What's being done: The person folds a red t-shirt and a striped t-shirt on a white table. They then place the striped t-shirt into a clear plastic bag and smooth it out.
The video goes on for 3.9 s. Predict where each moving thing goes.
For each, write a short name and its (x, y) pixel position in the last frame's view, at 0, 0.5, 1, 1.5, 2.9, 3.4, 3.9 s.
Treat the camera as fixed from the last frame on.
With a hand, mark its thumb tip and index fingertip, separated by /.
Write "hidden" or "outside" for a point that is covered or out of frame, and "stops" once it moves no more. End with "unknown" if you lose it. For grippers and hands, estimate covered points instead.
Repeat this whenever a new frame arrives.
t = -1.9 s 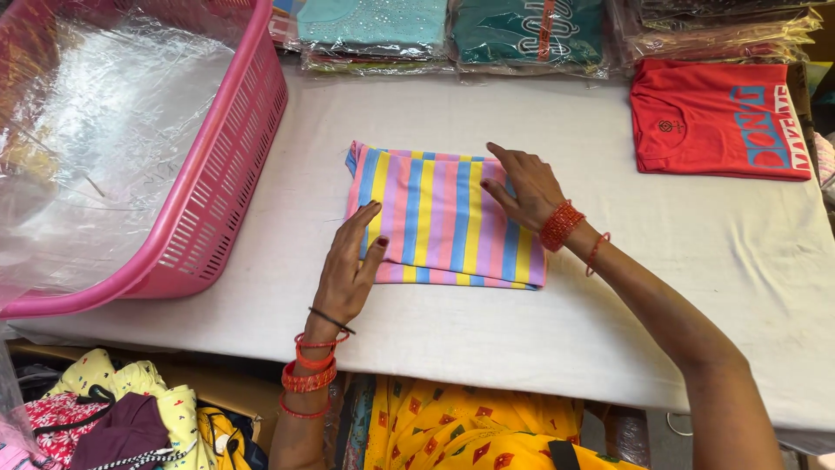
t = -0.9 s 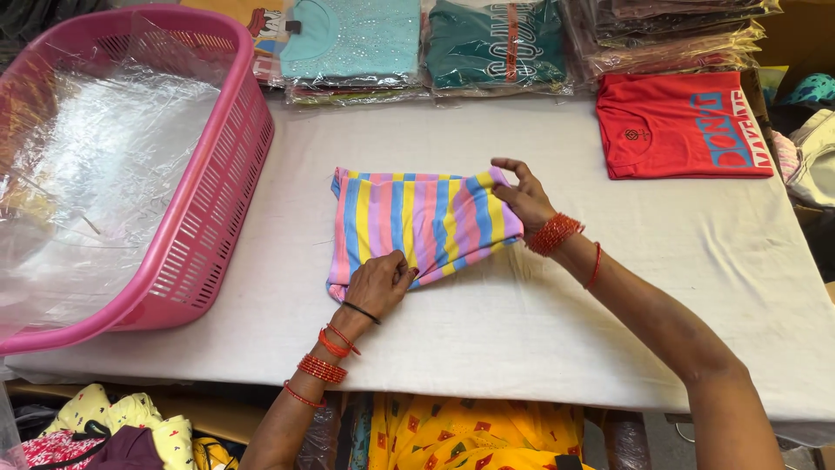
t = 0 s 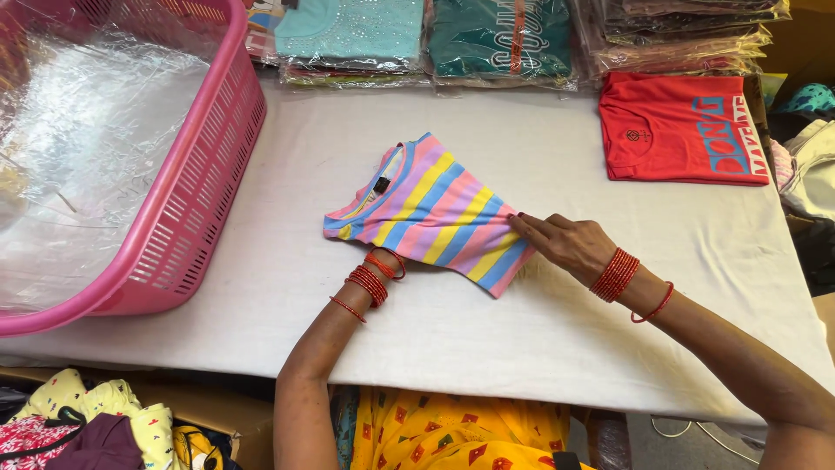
pink, blue and yellow striped t-shirt: (434, 215) (484, 231) (501, 240) (500, 233) (506, 280) (503, 293) (515, 290)
left hand: (414, 246)/(411, 224) (408, 255)/(401, 221) (375, 253)/(361, 249) (404, 255)/(386, 250) (459, 238)/(433, 202) (574, 238)/(612, 224) (597, 242)/(608, 231)
right hand: (547, 242)/(510, 211) (585, 265)/(564, 246) (593, 309)/(610, 290) (560, 295)/(568, 282) (574, 247)/(595, 207) (585, 333)/(612, 299) (595, 345)/(616, 305)

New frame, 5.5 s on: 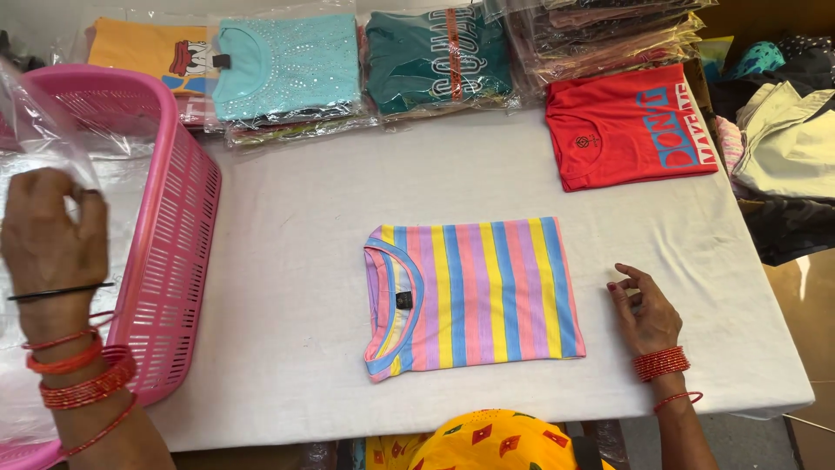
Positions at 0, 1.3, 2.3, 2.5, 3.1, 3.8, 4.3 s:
clear plastic bag: (42, 131) (199, 216) (419, 194) (425, 208) (392, 215) (357, 193) (144, 177)
left hand: (83, 205)/(78, 214) (237, 191)/(265, 179) (392, 158)/(396, 137) (361, 161)/(358, 150) (484, 258)/(468, 221) (415, 251)/(417, 242) (266, 214)/(275, 225)
right hand: (612, 287)/(622, 268) (550, 314)/(577, 270) (491, 241)/(487, 234) (495, 255)/(487, 241) (508, 264)/(494, 248) (529, 248)/(529, 225) (528, 256)/(527, 230)

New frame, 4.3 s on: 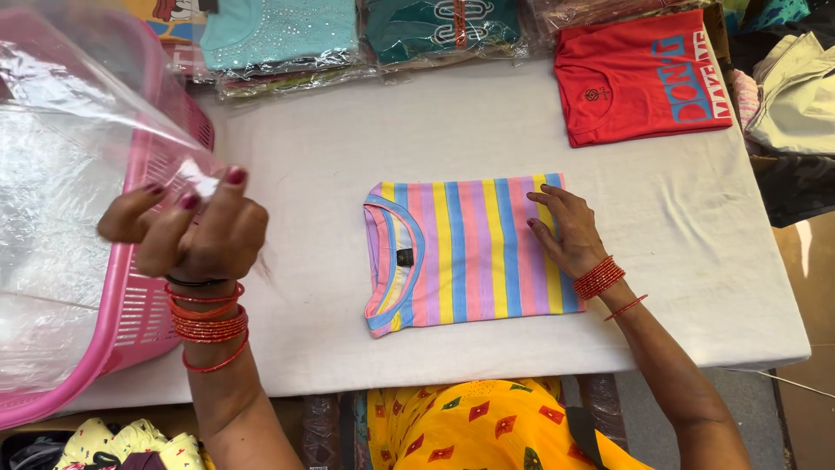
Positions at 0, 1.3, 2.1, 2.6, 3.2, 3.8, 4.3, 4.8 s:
pink, blue and yellow striped t-shirt: (472, 252) (477, 257) (510, 251) (568, 234) (586, 234) (586, 227) (578, 228) (579, 233)
clear plastic bag: (111, 117) (322, 221) stops
left hand: (259, 173)/(269, 185) (524, 212)/(521, 181) (531, 203)/(516, 186) (528, 201)/(517, 169) (517, 222)/(513, 217) (496, 241)/(506, 200) (503, 276)/(475, 214) (493, 272)/(485, 227)
right hand: (533, 223)/(533, 196) (551, 290)/(597, 261) (605, 261)/(611, 254) (644, 252)/(692, 234) (530, 319)/(559, 290) (504, 232)/(495, 162) (508, 220)/(486, 208) (514, 189)/(508, 175)

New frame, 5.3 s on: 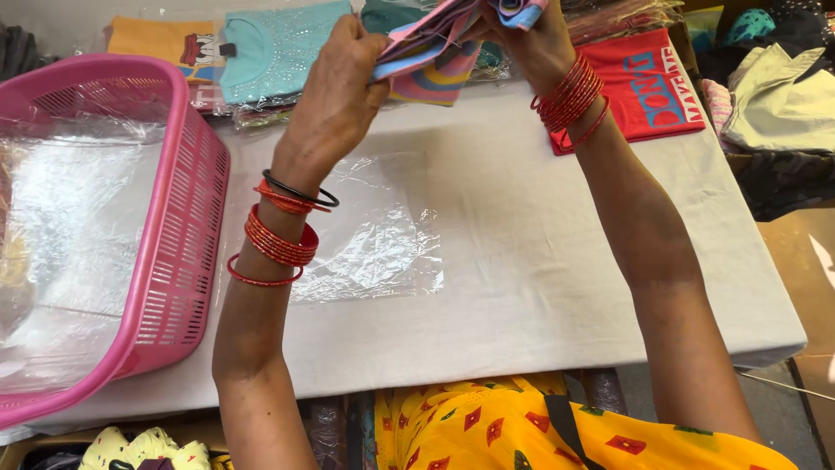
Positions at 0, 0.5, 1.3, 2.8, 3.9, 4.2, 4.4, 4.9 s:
pink, blue and yellow striped t-shirt: (444, 50) (437, 197) (459, 222) (460, 218) (441, 198) (468, 186) (469, 186) (539, 155)
left hand: (385, 90)/(390, 62) (454, 282)/(461, 267) (433, 156)/(450, 141) (488, 301)/(462, 268) (532, 301)/(534, 277) (441, 250)/(417, 238) (430, 241)/(412, 232) (439, 249)/(440, 245)
right hand: (479, 19)/(476, 9) (509, 225)/(495, 214) (522, 214)/(530, 197) (529, 225)/(555, 201) (503, 240)/(493, 222) (532, 199)/(520, 187) (540, 202)/(524, 186) (589, 140)/(569, 122)

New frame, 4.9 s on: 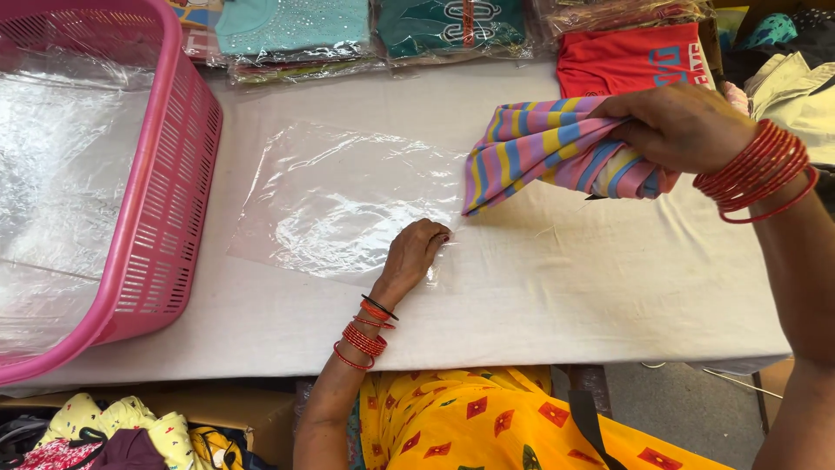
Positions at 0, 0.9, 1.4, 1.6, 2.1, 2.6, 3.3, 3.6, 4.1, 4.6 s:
pink, blue and yellow striped t-shirt: (561, 146) (607, 137) (584, 134) (571, 123) (571, 129) (581, 114) (518, 106) (482, 144) (485, 155) (471, 142)
clear plastic bag: (350, 205) (355, 143) (341, 226) (331, 237) (312, 250) (386, 203) (425, 194) (400, 216) (365, 199) (354, 200)
left hand: (441, 235)/(442, 231) (383, 154)/(377, 165) (346, 285)/(343, 249) (350, 262)/(323, 217) (386, 264)/(332, 234) (437, 250)/(437, 227) (477, 243)/(548, 271) (509, 320)/(512, 303) (447, 256)/(428, 235) (454, 244)/(440, 229)
right hand: (617, 135)/(597, 113) (661, 112)/(642, 90) (635, 109)/(618, 83) (617, 98)/(598, 73) (614, 104)/(593, 81) (634, 80)/(613, 61) (546, 66)/(522, 46) (531, 126)/(509, 111) (531, 135)/(511, 124) (505, 105)/(478, 85)

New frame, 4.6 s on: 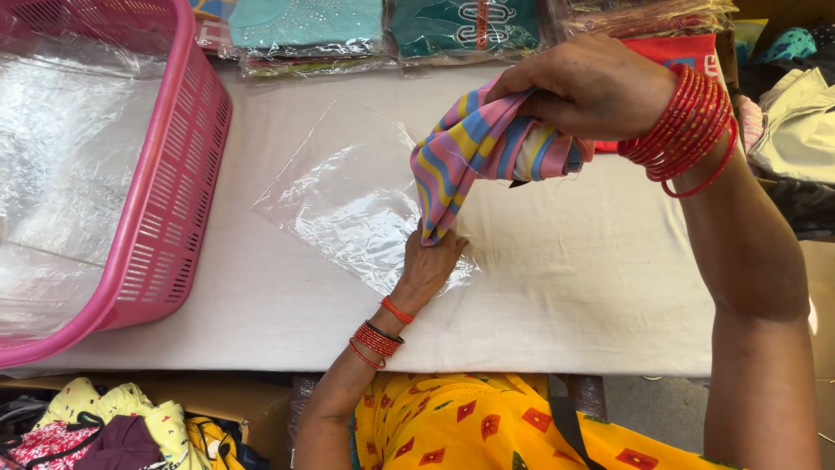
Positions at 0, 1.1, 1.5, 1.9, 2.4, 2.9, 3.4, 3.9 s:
pink, blue and yellow striped t-shirt: (485, 146) (502, 219) (517, 220) (516, 220) (513, 220) (515, 176) (519, 102) (466, 167)
clear plastic bag: (363, 198) (368, 200) (354, 195) (348, 184) (358, 175) (363, 184) (387, 164) (374, 175)
left hand: (461, 247)/(447, 230) (457, 230)/(444, 197) (430, 203)/(431, 198) (425, 192)/(430, 183) (435, 195)/(438, 185) (435, 205)/(454, 163) (381, 180)/(401, 113) (421, 187)/(441, 131)
right hand: (521, 110)/(495, 88) (591, 220)/(569, 205) (604, 242)/(579, 226) (603, 253)/(578, 237) (598, 246)/(573, 231) (568, 166)/(532, 143) (612, 58)/(558, 32) (503, 144)/(466, 124)

